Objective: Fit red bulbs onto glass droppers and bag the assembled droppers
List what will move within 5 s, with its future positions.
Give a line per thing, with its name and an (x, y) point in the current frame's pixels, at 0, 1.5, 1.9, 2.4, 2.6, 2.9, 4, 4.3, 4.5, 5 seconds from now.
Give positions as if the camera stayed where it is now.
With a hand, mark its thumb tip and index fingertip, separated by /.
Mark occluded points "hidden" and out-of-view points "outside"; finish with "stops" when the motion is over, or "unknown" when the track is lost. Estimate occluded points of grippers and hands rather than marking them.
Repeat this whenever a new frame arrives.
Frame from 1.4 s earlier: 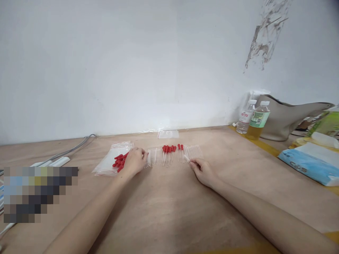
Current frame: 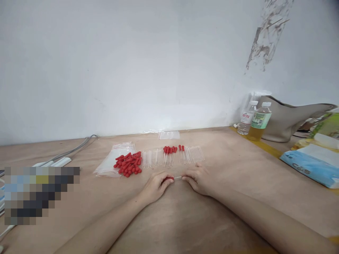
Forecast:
red rubber bulb: (169, 180) (166, 178) (166, 177) (179, 145) (173, 148) stops
clear glass dropper tube: (180, 178) (177, 177) (176, 176) (182, 154) hidden hidden (175, 157) stops
left hand: (173, 179)/(175, 180) (171, 179)/(173, 180) (172, 178)/(173, 178) (165, 173)/(165, 171) (168, 171)/(168, 163) (170, 169)/(170, 162) (173, 168)/(174, 163) (172, 169)/(174, 162) stops
right hand: (185, 177)/(182, 180) (179, 176)/(181, 180) (177, 176)/(180, 181) (180, 151)/(182, 155) (172, 152)/(173, 155) (176, 150)/(177, 155) (181, 167)/(181, 163) (182, 169)/(184, 167) (189, 161)/(192, 163) (205, 146)/(205, 152)

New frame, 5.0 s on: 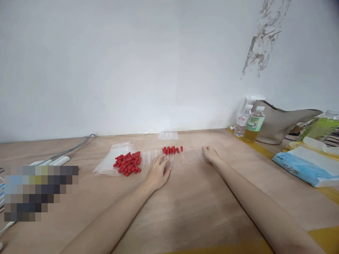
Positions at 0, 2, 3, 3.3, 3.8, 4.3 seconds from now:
glass dropper with red bulb: (183, 153) (181, 150) (204, 151) (206, 154) stops
clear glass dropper tube: hidden hidden (211, 144) (209, 144) (186, 159) (178, 167)
left hand: (169, 168)/(170, 161) (183, 152)/(178, 152) (204, 151)/(199, 151) (180, 161)/(176, 162) (140, 162)/(139, 162) (142, 157)/(139, 157)
right hand: (203, 147)/(202, 152) (204, 148)/(204, 150) (208, 146)/(208, 148) (208, 145)/(207, 147) (186, 164)/(184, 159) (183, 173)/(178, 170)

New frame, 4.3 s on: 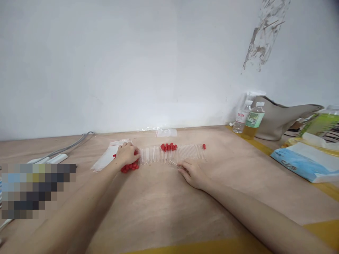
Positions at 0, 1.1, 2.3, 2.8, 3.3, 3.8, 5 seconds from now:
red rubber bulb: hidden (160, 169) (165, 177) (165, 177) (178, 141) (174, 147) (174, 147)
clear glass dropper tube: (176, 164) (175, 166) (173, 176) (171, 176) (180, 150) (174, 156) (174, 156)
left hand: (140, 155)/(137, 155) (164, 171)/(165, 170) (168, 179)/(168, 181) (168, 178)/(169, 178) (162, 175)/(165, 166) (162, 175)/(166, 169) (127, 148)/(127, 148)
right hand: (181, 170)/(176, 168) (180, 168)/(177, 168) (177, 176)/(179, 180) (175, 176)/(177, 180) (179, 146)/(179, 148) (179, 152)/(179, 154) (187, 163)/(183, 160)

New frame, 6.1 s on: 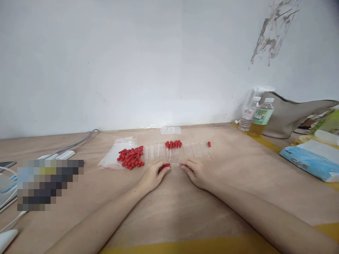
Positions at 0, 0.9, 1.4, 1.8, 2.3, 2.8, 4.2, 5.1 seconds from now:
red rubber bulb: (166, 166) (169, 174) (170, 174) (169, 176) (170, 176) (187, 147) (182, 143) (184, 145)
clear glass dropper tube: (180, 165) (179, 172) (179, 171) (178, 173) (177, 176) (191, 154) (181, 151) (182, 153)
left hand: (169, 168)/(170, 165) (172, 175)/(173, 176) (172, 176)/(173, 177) (173, 177)/(174, 178) (172, 177)/(173, 178) (168, 173)/(168, 170) (167, 173)/(169, 171) (124, 145)/(123, 146)
right hand: (184, 167)/(179, 165) (183, 172)/(180, 173) (184, 171)/(183, 173) (182, 171)/(185, 176) (178, 172)/(179, 181) (189, 151)/(190, 152) (183, 148)/(184, 149) (192, 167)/(189, 169)

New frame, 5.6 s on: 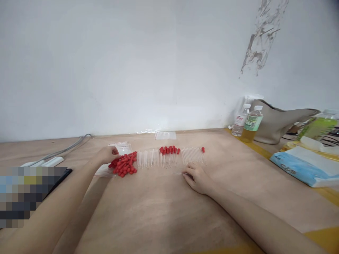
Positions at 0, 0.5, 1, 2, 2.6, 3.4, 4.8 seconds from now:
red rubber bulb: (114, 152) (162, 173) (164, 174) (163, 182) (163, 183) (176, 150) (177, 150)
clear glass dropper tube: (180, 173) (182, 169) (176, 173) (174, 181) (174, 182) (177, 158) (177, 160)
left hand: (121, 155)/(116, 155) (165, 174)/(163, 172) (166, 174)/(169, 173) (169, 183)/(170, 183) (168, 186)/(169, 176) (164, 184)/(166, 181) (165, 184)/(166, 182)
right hand: (185, 175)/(183, 176) (186, 172)/(183, 171) (180, 175)/(176, 174) (177, 180)/(177, 185) (177, 181)/(177, 185) (176, 156)/(177, 158) (181, 156)/(183, 159)

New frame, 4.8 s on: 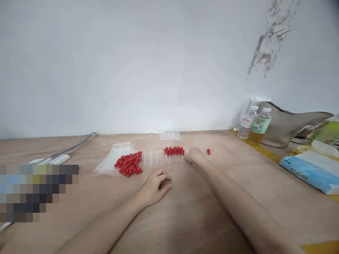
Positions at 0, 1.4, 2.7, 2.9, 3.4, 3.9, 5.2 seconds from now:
red rubber bulb: hidden (130, 150) (166, 181) (168, 184) (170, 188) (167, 185) (188, 149)
clear glass dropper tube: hidden (183, 175) (179, 180) (179, 182) (180, 183) (178, 184) (191, 158)
left hand: (171, 185)/(173, 183) (136, 149)/(133, 152) (171, 183)/(172, 181) (171, 186)/(174, 186) (173, 188)/(175, 189) (173, 187)/(174, 187) (167, 183)/(170, 181)
right hand: (187, 157)/(188, 160) (191, 178)/(186, 178) (182, 182)/(176, 182) (182, 183)/(177, 184) (182, 183)/(181, 183) (181, 182)/(181, 186) (189, 155)/(189, 158)

